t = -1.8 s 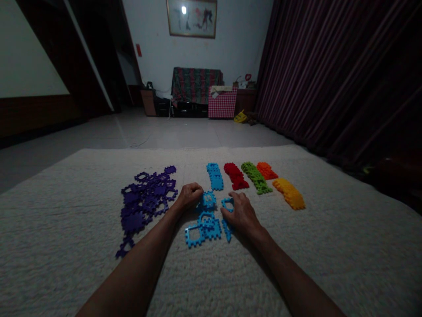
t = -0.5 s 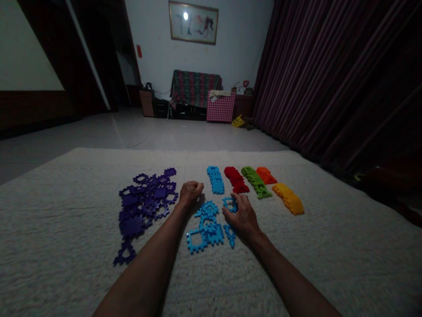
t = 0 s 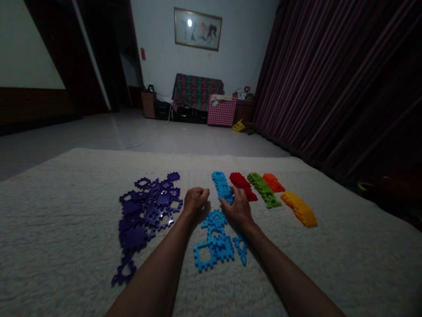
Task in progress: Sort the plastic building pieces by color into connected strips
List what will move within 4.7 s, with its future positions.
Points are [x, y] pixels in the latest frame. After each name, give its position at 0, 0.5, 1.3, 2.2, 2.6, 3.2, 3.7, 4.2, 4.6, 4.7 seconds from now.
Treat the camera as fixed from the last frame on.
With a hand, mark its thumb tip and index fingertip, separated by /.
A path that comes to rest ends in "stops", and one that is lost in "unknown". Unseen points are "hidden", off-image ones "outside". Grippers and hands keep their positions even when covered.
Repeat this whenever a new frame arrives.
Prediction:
light blue patterned square tile: [217, 218] [217, 218] [218, 218] [232, 212] [230, 213] [229, 201] stops
left hand: [207, 190]/[204, 201] [207, 190]/[205, 201] [207, 190]/[204, 201] [207, 190]/[204, 200] [207, 190]/[204, 200] [207, 189]/[205, 201] [207, 190]/[205, 201] [207, 190]/[204, 200] [207, 198]/[208, 202] [207, 202]/[210, 203]
right hand: [223, 198]/[229, 187] [222, 199]/[228, 187] [216, 220]/[215, 209] [235, 212]/[232, 204] [225, 216]/[232, 203] [226, 203]/[232, 190] [224, 203]/[230, 191] [226, 200]/[231, 190] [240, 202]/[239, 196] [242, 205]/[241, 200]

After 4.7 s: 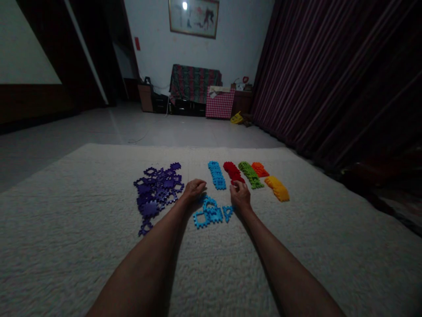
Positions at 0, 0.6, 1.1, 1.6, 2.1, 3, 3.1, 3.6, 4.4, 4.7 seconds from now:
light blue solid square tile: [216, 216] [218, 214] [217, 214] [219, 213] [217, 211] [214, 207] [215, 206] [218, 199] [225, 195] [223, 186]
light blue square frame tile: [201, 219] hidden hidden [208, 213] [206, 212] [203, 209] [204, 208] [204, 204] [206, 197] [203, 200]
light blue arch tile: [210, 207] [212, 206] [212, 207] [213, 207] [211, 206] [207, 202] [208, 202] [204, 208] [199, 217] [199, 217]
light blue triangle tile: [228, 213] [227, 218] [226, 218] [226, 218] [224, 217] hidden hidden hidden hidden [225, 222]
left hand: [204, 184]/[206, 185] [209, 207]/[206, 194] [208, 208]/[207, 194] [213, 220]/[212, 197] [209, 216]/[211, 198] [198, 207]/[203, 198] [197, 207]/[203, 198] [209, 201]/[213, 199] [208, 192]/[211, 189] [196, 192]/[200, 190]
right hand: [232, 186]/[231, 183] [221, 220]/[225, 204] [221, 219]/[223, 206] [225, 222]/[224, 207] [223, 221]/[220, 206] [219, 214]/[214, 200] [220, 213]/[215, 200] [222, 202]/[219, 196] [220, 200]/[228, 189] [219, 192]/[226, 181]

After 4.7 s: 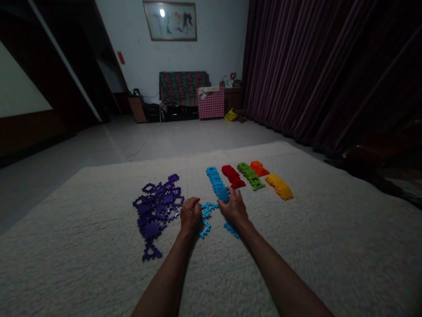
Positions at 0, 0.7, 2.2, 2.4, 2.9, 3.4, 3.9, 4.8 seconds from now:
light blue square frame tile: [205, 211] [203, 213] [211, 208] [212, 209] [225, 198] [224, 198] stops
light blue arch tile: [204, 228] [204, 228] [204, 228] [204, 228] [204, 228] [204, 228] [203, 229] [228, 204]
left hand: [196, 204]/[201, 200] [191, 204]/[196, 198] [206, 205]/[206, 195] [208, 206]/[209, 196] unknown
right hand: [220, 200]/[226, 188] [222, 198]/[227, 188] [209, 216]/[212, 200] [211, 216]/[213, 201] [222, 203]/[228, 191] [221, 200]/[227, 190] [206, 222]/[206, 218] [222, 205]/[227, 198]

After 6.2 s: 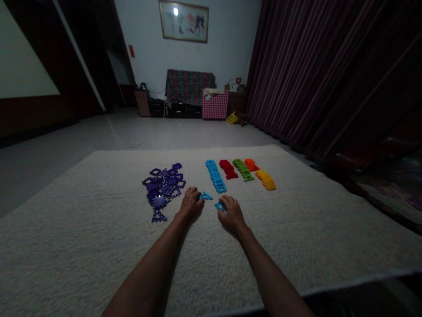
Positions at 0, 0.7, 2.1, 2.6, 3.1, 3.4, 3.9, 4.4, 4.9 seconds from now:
light blue triangle tile: [220, 206] [230, 200] [226, 194] [227, 196] [225, 192] [225, 193] [224, 192] hidden hidden
light blue triangle tile: [206, 196] [209, 196] [220, 190] [224, 194] [223, 191] [223, 192] [221, 191] hidden hidden
left hand: [202, 199]/[203, 198] [204, 199]/[204, 195] [219, 197]/[225, 192] [222, 197]/[224, 197] [217, 193]/[219, 194] [217, 192]/[219, 195] [216, 191]/[217, 191] [218, 197]/[216, 193] [220, 196]/[218, 191]
right hand: [221, 208]/[219, 199] [229, 202]/[231, 193] [229, 200]/[226, 193] [233, 196]/[228, 194] [233, 200]/[229, 195] [231, 201]/[227, 195] [230, 202]/[226, 195] [227, 202]/[225, 196] [226, 196]/[225, 186]

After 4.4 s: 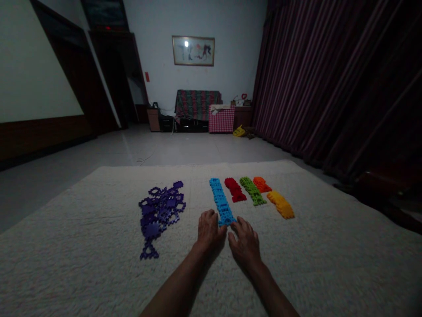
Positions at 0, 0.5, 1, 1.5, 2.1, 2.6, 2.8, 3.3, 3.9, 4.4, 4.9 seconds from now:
strip of light blue tiles: [222, 201] [222, 201] [221, 198] stops
left hand: [223, 225]/[221, 220] [225, 225]/[223, 218] [224, 221]/[222, 211] [222, 215]/[221, 207] [221, 210]/[221, 205] [221, 210]/[220, 203] [221, 210]/[220, 204] [219, 212]/[219, 209] [219, 210]/[219, 206] [175, 199]/[178, 193] [156, 196]/[154, 194]
right hand: [233, 233]/[231, 225] [232, 225]/[230, 211] [231, 220]/[227, 209] [229, 215]/[226, 204] [228, 209]/[226, 200] [227, 208]/[226, 199] [227, 208]/[226, 199] [229, 210]/[228, 203] [228, 208]/[229, 199] [198, 215]/[194, 207] [199, 212]/[194, 208]

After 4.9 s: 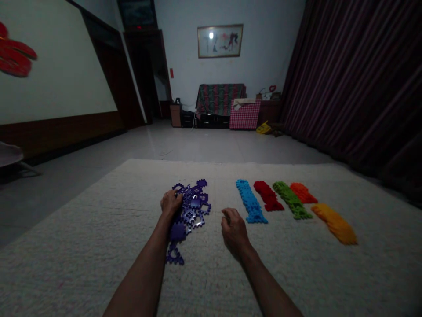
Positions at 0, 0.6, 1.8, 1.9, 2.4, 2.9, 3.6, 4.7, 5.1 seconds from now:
pile of purple tiles: [189, 210] [189, 214] [195, 208] [197, 208] [195, 209] [198, 211] [200, 213] [204, 217] [203, 216]
purple solid square tile: [202, 183] [202, 183] [202, 183] [202, 183] [202, 183] [202, 183] [202, 183] [213, 177] hidden
left hand: [179, 194]/[177, 191] [184, 185]/[179, 182] [184, 197]/[186, 194] [185, 196]/[187, 192] [188, 193]/[189, 189] [193, 194]/[195, 190] [195, 184]/[196, 182] [202, 186]/[204, 186] [202, 186]/[204, 186]
right hand: [226, 219]/[220, 212] [226, 219]/[220, 212] [225, 218]/[219, 213] [225, 217]/[219, 212] [225, 218]/[219, 213] [224, 218]/[219, 213] [218, 196]/[216, 189] [220, 178]/[218, 180] unknown

